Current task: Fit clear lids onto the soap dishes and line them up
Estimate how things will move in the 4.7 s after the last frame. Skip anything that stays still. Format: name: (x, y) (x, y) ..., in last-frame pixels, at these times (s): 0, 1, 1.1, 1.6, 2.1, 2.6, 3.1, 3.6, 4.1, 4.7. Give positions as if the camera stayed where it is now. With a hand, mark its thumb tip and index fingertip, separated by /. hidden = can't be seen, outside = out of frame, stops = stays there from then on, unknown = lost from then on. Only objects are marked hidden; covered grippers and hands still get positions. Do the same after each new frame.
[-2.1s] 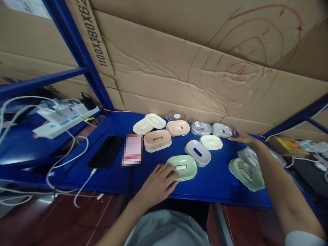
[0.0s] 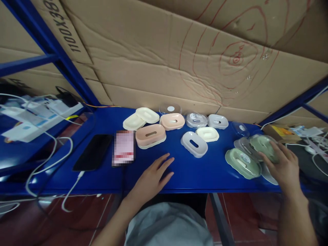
green soap dish: (265, 149) (272, 153) stops
clear plastic lid: (265, 146) (274, 150) stops
clear plastic lid: (197, 119) (194, 118) (195, 120) (168, 156) (162, 154) (148, 156) stops
lavender slotted soap dish: (194, 143) (194, 143) (194, 143) (194, 143) (187, 147) (185, 152) (192, 137) (190, 138) stops
cream soap dish tray: (207, 134) (207, 134) (207, 134) (207, 134) (207, 134) (199, 138) (192, 145) (192, 145) hidden hidden
left hand: (170, 172)/(174, 159) (170, 172)/(175, 161) (170, 172)/(175, 161) (167, 167)/(169, 151) (163, 162)/(163, 151) (176, 164)/(180, 154) (184, 142)/(183, 138) (185, 147)/(185, 143) (184, 146)/(184, 143) (182, 144)/(185, 130)
right hand: (258, 153)/(268, 141) (192, 128)/(193, 120) (195, 125)/(196, 118) (176, 162)/(169, 154) (183, 148)/(181, 147) (200, 137)/(195, 135) (205, 127)/(202, 122) (191, 149)/(189, 134) (198, 126)/(199, 117) (198, 129)/(195, 123)

